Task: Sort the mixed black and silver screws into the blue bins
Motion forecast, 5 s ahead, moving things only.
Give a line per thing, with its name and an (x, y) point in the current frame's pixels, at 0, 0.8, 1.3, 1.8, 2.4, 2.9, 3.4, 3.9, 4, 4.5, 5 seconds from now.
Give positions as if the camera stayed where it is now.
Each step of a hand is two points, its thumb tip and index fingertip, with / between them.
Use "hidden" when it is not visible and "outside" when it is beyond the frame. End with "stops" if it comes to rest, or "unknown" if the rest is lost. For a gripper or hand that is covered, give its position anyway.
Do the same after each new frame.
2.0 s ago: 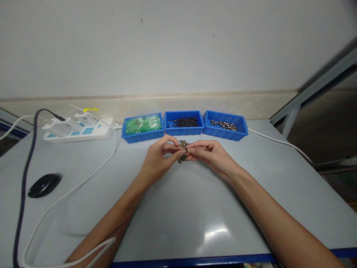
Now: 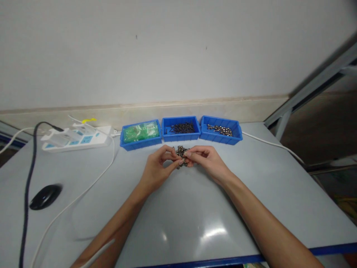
small silver screw: hidden (172, 148) (174, 154) (177, 153) (179, 153) (184, 155) (209, 128) hidden hidden hidden hidden
small silver screw: hidden hidden hidden hidden hidden hidden hidden (175, 158) (175, 158) (180, 155) (183, 157)
left hand: (183, 161)/(175, 158) (170, 155)/(174, 154) (173, 157)/(177, 155) (175, 155)/(179, 153) (180, 155)/(173, 148) (183, 157)/(179, 154) (173, 161)/(177, 159) (173, 159)/(175, 160) (173, 159)/(176, 160) (181, 156)/(179, 154) (185, 158)/(181, 155)
right hand: (184, 154)/(184, 157) (209, 137)/(208, 130) (200, 140)/(198, 137) (191, 149)/(188, 147) (183, 161)/(181, 151) (186, 156)/(185, 152) (209, 138)/(210, 130) (203, 140)/(202, 134) (202, 140)/(202, 135) (182, 159)/(180, 151) (182, 163)/(183, 158)

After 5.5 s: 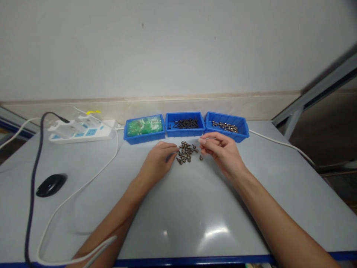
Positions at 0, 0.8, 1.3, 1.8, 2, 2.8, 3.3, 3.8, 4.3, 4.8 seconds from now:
small silver screw: (201, 158) (199, 157) (197, 150) (200, 148) (214, 122) hidden hidden hidden hidden hidden
small silver screw: hidden hidden hidden hidden (176, 150) (186, 151) (202, 129) hidden hidden hidden
small silver screw: hidden hidden hidden hidden hidden hidden hidden (177, 152) (184, 150) (203, 129)
left hand: (177, 153)/(182, 151) (175, 153)/(179, 152) (174, 155)/(177, 155) (179, 154)/(183, 153) (174, 154)/(179, 151) (184, 153)/(175, 151) (175, 155)/(189, 149) (173, 153)/(179, 151) (180, 152)/(181, 142) (176, 152)/(182, 150)
right hand: (199, 140)/(202, 139) (202, 163)/(197, 161) (200, 152)/(200, 147) (203, 146)/(201, 142) (218, 129)/(222, 123) (190, 153)/(186, 148) (205, 135)/(204, 130) (196, 151)/(190, 144) (187, 155)/(183, 148) (203, 137)/(206, 129)

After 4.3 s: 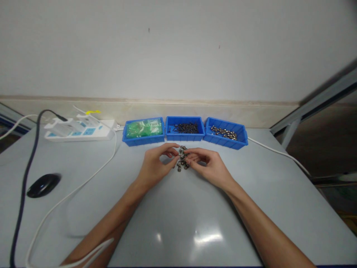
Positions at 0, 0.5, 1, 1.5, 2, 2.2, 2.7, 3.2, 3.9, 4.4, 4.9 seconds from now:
small silver screw: (182, 155) (202, 136) hidden hidden hidden hidden hidden hidden hidden hidden hidden
small silver screw: hidden hidden (185, 154) (183, 158) (213, 129) hidden hidden hidden hidden hidden hidden
small silver screw: hidden hidden hidden hidden (176, 161) (178, 158) (182, 157) (200, 141) hidden hidden hidden
left hand: (178, 157)/(180, 147) (174, 157)/(181, 154) (181, 157)/(175, 151) (183, 159)/(174, 153) (173, 162)/(177, 164) (175, 161)/(179, 161) (182, 160)/(174, 153) (178, 158)/(191, 150) (173, 155)/(179, 150) (171, 157)/(176, 157) (172, 158)/(175, 157)
right hand: (185, 160)/(182, 153) (203, 143)/(205, 135) (188, 157)/(185, 150) (187, 160)/(183, 154) (213, 139)/(215, 129) (203, 143)/(201, 138) (185, 161)/(182, 157) (202, 142)/(201, 140) (196, 150)/(191, 144) stops

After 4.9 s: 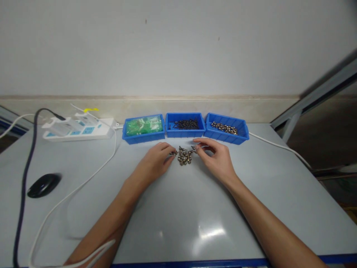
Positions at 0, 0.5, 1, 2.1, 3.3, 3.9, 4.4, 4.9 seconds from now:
small silver screw: (174, 153) (180, 151) (181, 150) (186, 154) (185, 153) (190, 147) (205, 134) hidden
small silver screw: hidden hidden hidden hidden hidden hidden (179, 150) (186, 153)
left hand: (173, 155)/(176, 154) (178, 155)/(181, 147) (179, 155)/(179, 148) (187, 155)/(181, 150) (187, 155)/(184, 154) (181, 152)/(183, 149) (178, 153)/(178, 150) (188, 156)/(182, 151)
right hand: (197, 147)/(193, 142) (189, 154)/(185, 148) (192, 151)/(191, 147) (185, 159)/(185, 154) (186, 155)/(184, 150) (192, 147)/(192, 146) (208, 136)/(208, 132) (187, 157)/(184, 153)

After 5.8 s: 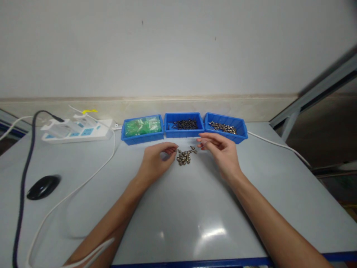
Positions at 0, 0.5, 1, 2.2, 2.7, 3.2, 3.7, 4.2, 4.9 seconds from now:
small silver screw: (178, 150) (184, 151) (211, 124) hidden hidden hidden hidden hidden hidden
small silver screw: hidden hidden hidden (184, 151) (211, 125) hidden hidden hidden hidden
small silver screw: hidden hidden hidden hidden hidden (174, 152) (178, 149) (184, 151) (210, 128)
left hand: (175, 153)/(177, 149) (183, 154)/(178, 137) (173, 155)/(184, 152) (184, 153)/(176, 148) (182, 163)/(194, 155) (172, 151)/(177, 151) (181, 150)/(176, 149) (186, 151)/(180, 152) (176, 156)/(179, 155)
right hand: (201, 141)/(199, 135) (185, 155)/(183, 149) (211, 134)/(213, 125) (185, 155)/(183, 150) (214, 132)/(217, 124) (207, 135)/(207, 129) (190, 149)/(188, 144) (186, 156)/(185, 151) (211, 135)/(212, 126)

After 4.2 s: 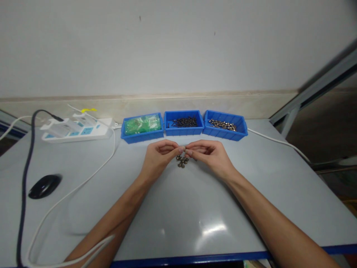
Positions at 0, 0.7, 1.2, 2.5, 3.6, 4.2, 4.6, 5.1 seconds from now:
small silver screw: (185, 149) (210, 125) hidden hidden hidden hidden hidden hidden
small silver screw: hidden (177, 153) (184, 149) (204, 130) hidden hidden hidden hidden
small silver screw: hidden hidden hidden (176, 150) (212, 122) hidden hidden hidden
small silver screw: hidden hidden hidden hidden (178, 154) (184, 149) (185, 147) (211, 122)
left hand: (187, 148)/(181, 149) (176, 153)/(180, 153) (184, 148)/(171, 143) (174, 151)/(180, 144) (174, 155)/(180, 155) (185, 151)/(181, 138) (185, 150)/(180, 138) (174, 157)/(187, 156)
right hand: (186, 153)/(186, 148) (211, 132)/(212, 124) (188, 150)/(186, 143) (208, 133)/(207, 126) (212, 130)/(214, 121) (187, 147)/(183, 148) (190, 148)/(185, 147) (212, 129)/(215, 121)

